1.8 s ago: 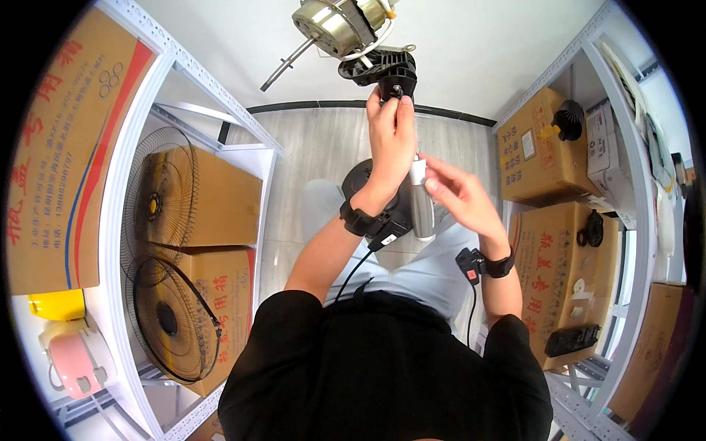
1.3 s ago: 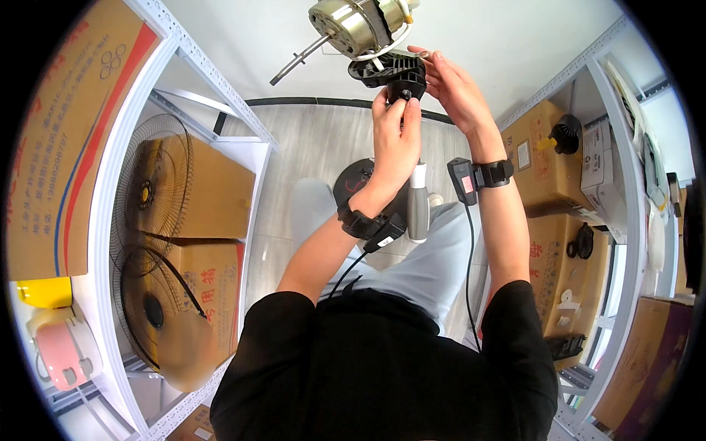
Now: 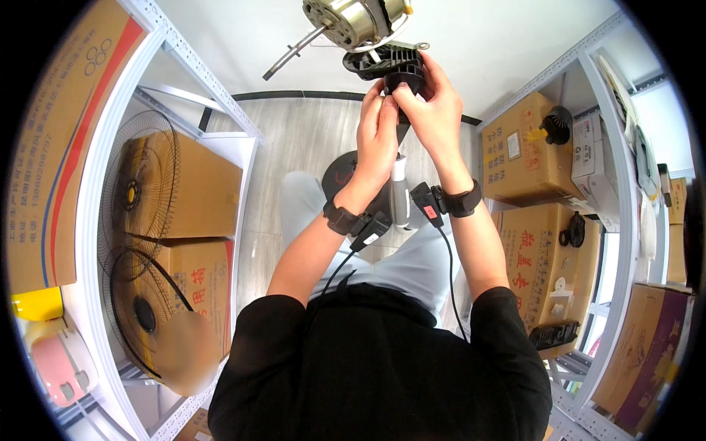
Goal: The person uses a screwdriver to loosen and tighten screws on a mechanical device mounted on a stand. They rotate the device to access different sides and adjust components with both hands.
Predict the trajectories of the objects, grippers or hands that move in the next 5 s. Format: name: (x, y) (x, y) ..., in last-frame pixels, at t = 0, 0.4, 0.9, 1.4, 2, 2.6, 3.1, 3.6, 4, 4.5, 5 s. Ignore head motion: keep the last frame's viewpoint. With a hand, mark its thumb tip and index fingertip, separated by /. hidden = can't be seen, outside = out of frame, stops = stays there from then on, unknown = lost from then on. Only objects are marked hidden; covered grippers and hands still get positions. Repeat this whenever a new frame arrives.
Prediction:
gray and white screwdriver: (399, 182) (400, 181) (400, 179) (401, 180) (400, 178) (404, 180) (417, 181) (416, 180) (411, 181) stops
left hand: (388, 98)/(393, 82) (387, 98)/(389, 81) (387, 98)/(390, 81) (400, 97)/(408, 96) (407, 93)/(411, 108) (412, 89)/(413, 115) (398, 106)/(389, 82) (414, 113)/(420, 98) (418, 113)/(419, 101) (415, 114)/(414, 102) (412, 108)/(415, 95)
right hand: (400, 84)/(419, 54) (403, 86)/(421, 54) (400, 83)/(420, 53) (411, 104)/(428, 70) (422, 90)/(429, 60) (405, 168)/(412, 136) (411, 154)/(396, 148) (414, 152)/(395, 151) (412, 154)/(397, 150) (412, 152)/(399, 148) (416, 146)/(396, 141)

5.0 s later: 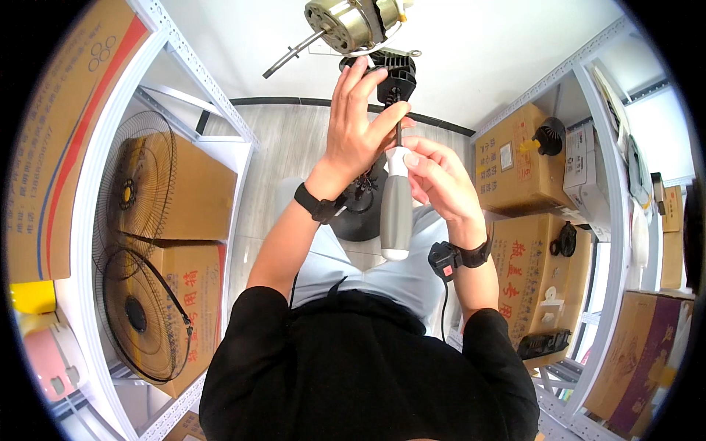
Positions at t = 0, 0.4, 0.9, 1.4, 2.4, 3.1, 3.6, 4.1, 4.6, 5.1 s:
gray and white screwdriver: (397, 185) (410, 183) (411, 183) (418, 183) (415, 188) (422, 185) (371, 180) (324, 164) (335, 168) (314, 224)
left hand: (404, 118)/(406, 105) (406, 116)/(403, 107) (407, 117)/(402, 107) (411, 120)/(400, 112) (417, 123)/(402, 112) (403, 120)/(396, 113) (397, 109)/(387, 106) (387, 99)/(384, 98) (390, 98)/(388, 100) (339, 131)/(334, 133)
right hand: (405, 155)/(386, 149) (418, 152)/(394, 147) (443, 97)/(423, 103) (401, 52)/(385, 54) (391, 53)/(393, 63) (396, 55)/(390, 65) (398, 52)/(387, 62) (396, 54)/(384, 63) (405, 62)/(390, 63) (408, 61)/(392, 65)

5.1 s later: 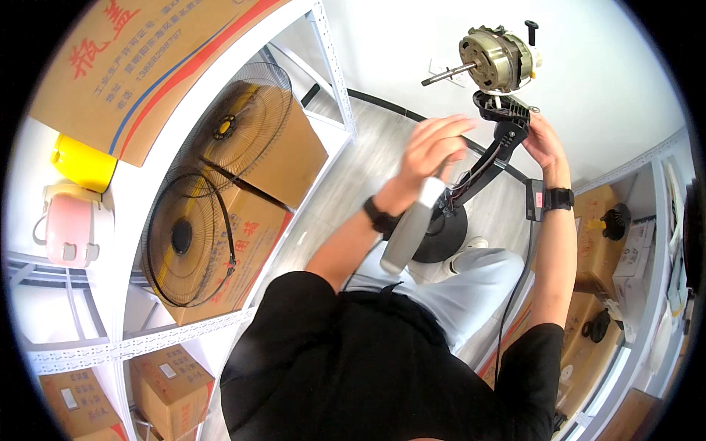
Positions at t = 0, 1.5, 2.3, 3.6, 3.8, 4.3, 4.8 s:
gray and white screwdriver: (421, 209) (258, 126) stops
small silver screw: hidden hidden hidden hidden (527, 156) (508, 134) (510, 133)
left hand: (460, 145)/(455, 145) (243, 144)/(235, 147) (366, 120)/(377, 113) (482, 150)/(476, 124) (491, 141)/(493, 111) (497, 138)/(504, 114) (504, 142)/(512, 119)
right hand: (521, 109)/(508, 108) (532, 127)/(521, 116) (584, 247)/(584, 239) (576, 213)/(577, 206) (531, 160)/(532, 152) (512, 141)/(521, 134) (512, 139)/(526, 132)

